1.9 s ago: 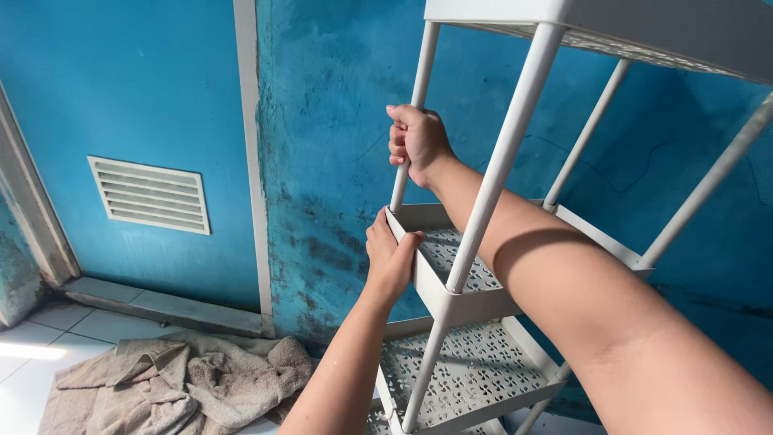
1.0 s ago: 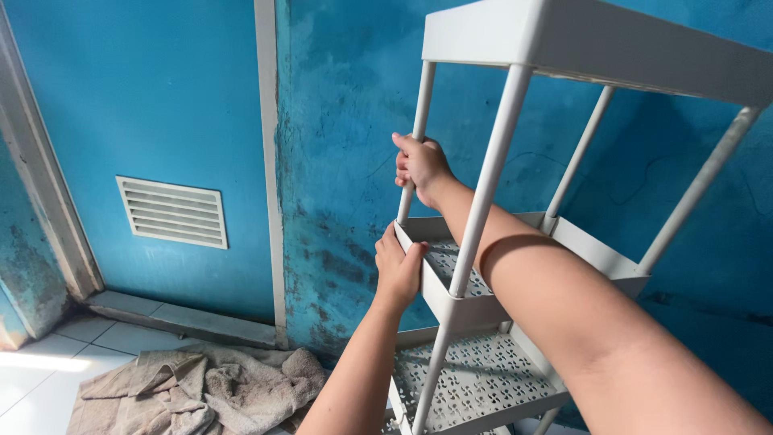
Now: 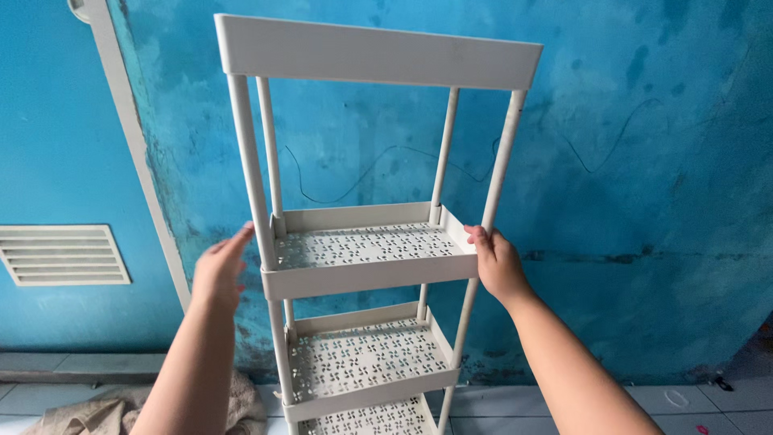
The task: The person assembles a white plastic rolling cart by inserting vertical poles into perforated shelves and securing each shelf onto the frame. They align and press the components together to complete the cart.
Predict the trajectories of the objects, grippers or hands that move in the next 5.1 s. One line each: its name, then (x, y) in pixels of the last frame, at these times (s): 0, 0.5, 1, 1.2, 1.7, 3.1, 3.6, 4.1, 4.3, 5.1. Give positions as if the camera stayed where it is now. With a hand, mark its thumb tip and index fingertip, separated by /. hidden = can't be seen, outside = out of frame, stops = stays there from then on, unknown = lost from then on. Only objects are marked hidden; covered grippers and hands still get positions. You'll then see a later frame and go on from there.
white plastic four-tier rolling cart: (368, 275) (372, 301) (361, 297) (361, 289) (374, 275) (396, 295) (384, 306) (378, 323) (374, 314) (380, 336)
left hand: (247, 232)/(237, 245) (431, 285)/(416, 294) (422, 298)/(412, 309) (417, 288)/(410, 299) (405, 286)/(398, 297) (382, 192)/(370, 231) (383, 203)/(384, 227) (382, 213)/(383, 243) (380, 207)/(383, 233) (384, 219)/(379, 245)
right hand: (478, 231)/(467, 236) (467, 273)/(463, 289) (458, 138)/(453, 149) (455, 133)/(455, 160) (457, 146)/(460, 175) (464, 181)/(478, 204) (439, 184)/(453, 203) (344, 14)/(344, 13) (312, 24)/(319, 26) (479, 182)/(509, 154)

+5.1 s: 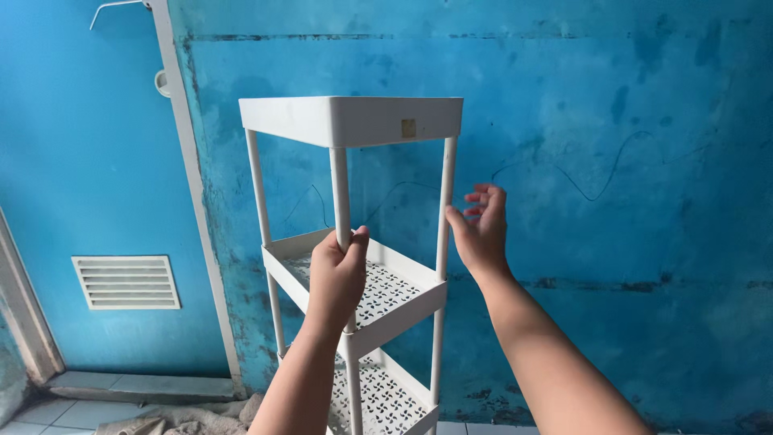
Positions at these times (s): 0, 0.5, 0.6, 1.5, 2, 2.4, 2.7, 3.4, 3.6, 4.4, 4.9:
white plastic four-tier rolling cart: (359, 317) (359, 314) (361, 311) (333, 304) (319, 312) (315, 307) (320, 307) (324, 291) (323, 287) (324, 288) (317, 296)
left hand: (364, 229)/(361, 249) (438, 303)/(429, 303) (433, 300)/(428, 302) (346, 302)/(336, 321) (240, 312)/(247, 318) (202, 281)/(207, 279) (243, 294)/(238, 293) (395, 269)/(387, 290) (388, 266)/(383, 289) stops
right hand: (446, 204)/(472, 182) (425, 214)/(445, 234) (423, 213)/(447, 233) (379, 244)/(366, 253) (427, 230)/(427, 227) (407, 200)/(398, 214) (413, 217)/(414, 227) (413, 168)/(419, 197) (413, 170)/(420, 198) (399, 179)/(396, 198) (391, 210)/(407, 227)

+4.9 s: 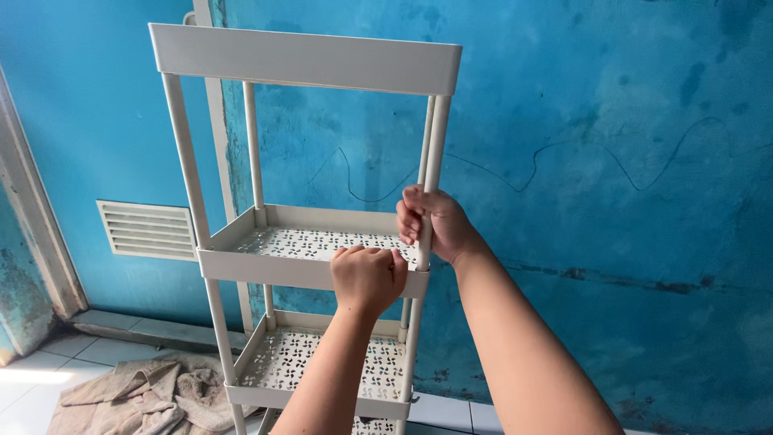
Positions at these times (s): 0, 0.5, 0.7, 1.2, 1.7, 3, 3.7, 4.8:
white plastic four-tier rolling cart: (319, 273) (321, 267) (323, 268) (331, 272) (328, 280) (276, 272) (274, 280) (273, 288)
left hand: (395, 252)/(389, 274) (392, 246)/(388, 273) (392, 246)/(389, 270) (420, 264)/(417, 280) (311, 263)/(314, 284) (356, 269)/(330, 282) (350, 271)/(324, 284) (162, 151)/(140, 137)
right hand: (409, 186)/(425, 207) (406, 188)/(429, 212) (407, 186)/(420, 209) (414, 194)/(420, 220) (462, 197)/(450, 197) (339, 164)/(363, 198) (332, 179)/(350, 199) (337, 156)/(340, 159)

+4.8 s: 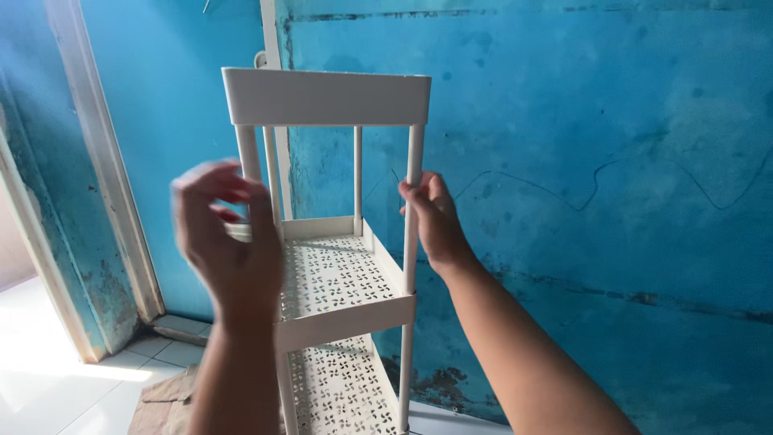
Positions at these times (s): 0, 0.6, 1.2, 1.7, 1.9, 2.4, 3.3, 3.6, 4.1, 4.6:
white plastic four-tier rolling cart: (338, 308) (324, 300) (330, 299) (355, 298) (357, 290) (366, 300) (421, 280) (419, 282) (425, 290) (419, 284)
left hand: (254, 182)/(239, 171) (213, 67)/(220, 52) (244, 126)/(219, 81) (328, 315)/(298, 303) (330, 307)/(320, 314) (320, 343)/(328, 352) (506, 343)/(496, 346) (387, 306)/(392, 308) (344, 262)/(343, 258) (348, 194)/(347, 220)
right hand: (401, 182)/(403, 184) (424, 46)/(395, 62) (390, 146)/(417, 102) (399, 304)/(414, 291) (401, 291)/(409, 281) (402, 363)/(420, 333) (528, 319)/(514, 318) (497, 307)/(494, 309) (533, 290)/(518, 308) (535, 210)/(535, 235)

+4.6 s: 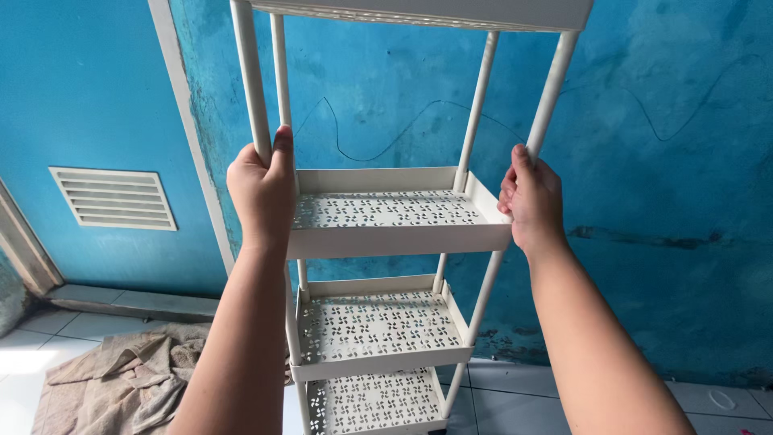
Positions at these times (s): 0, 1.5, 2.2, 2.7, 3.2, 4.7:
white plastic four-tier rolling cart: (386, 242) (373, 236) (394, 245) (387, 232) (399, 228) (422, 234)
left hand: (283, 130)/(286, 166) (286, 153)/(290, 171) (297, 242)/(275, 220) (296, 295)/(309, 321) (308, 282)/(318, 300) (285, 151)/(288, 174)
right hand: (516, 145)/(512, 173) (270, 253)/(297, 223) (354, 309)/(362, 270) (473, 279)/(471, 275) (471, 304)/(470, 306) (597, 220)/(594, 224)

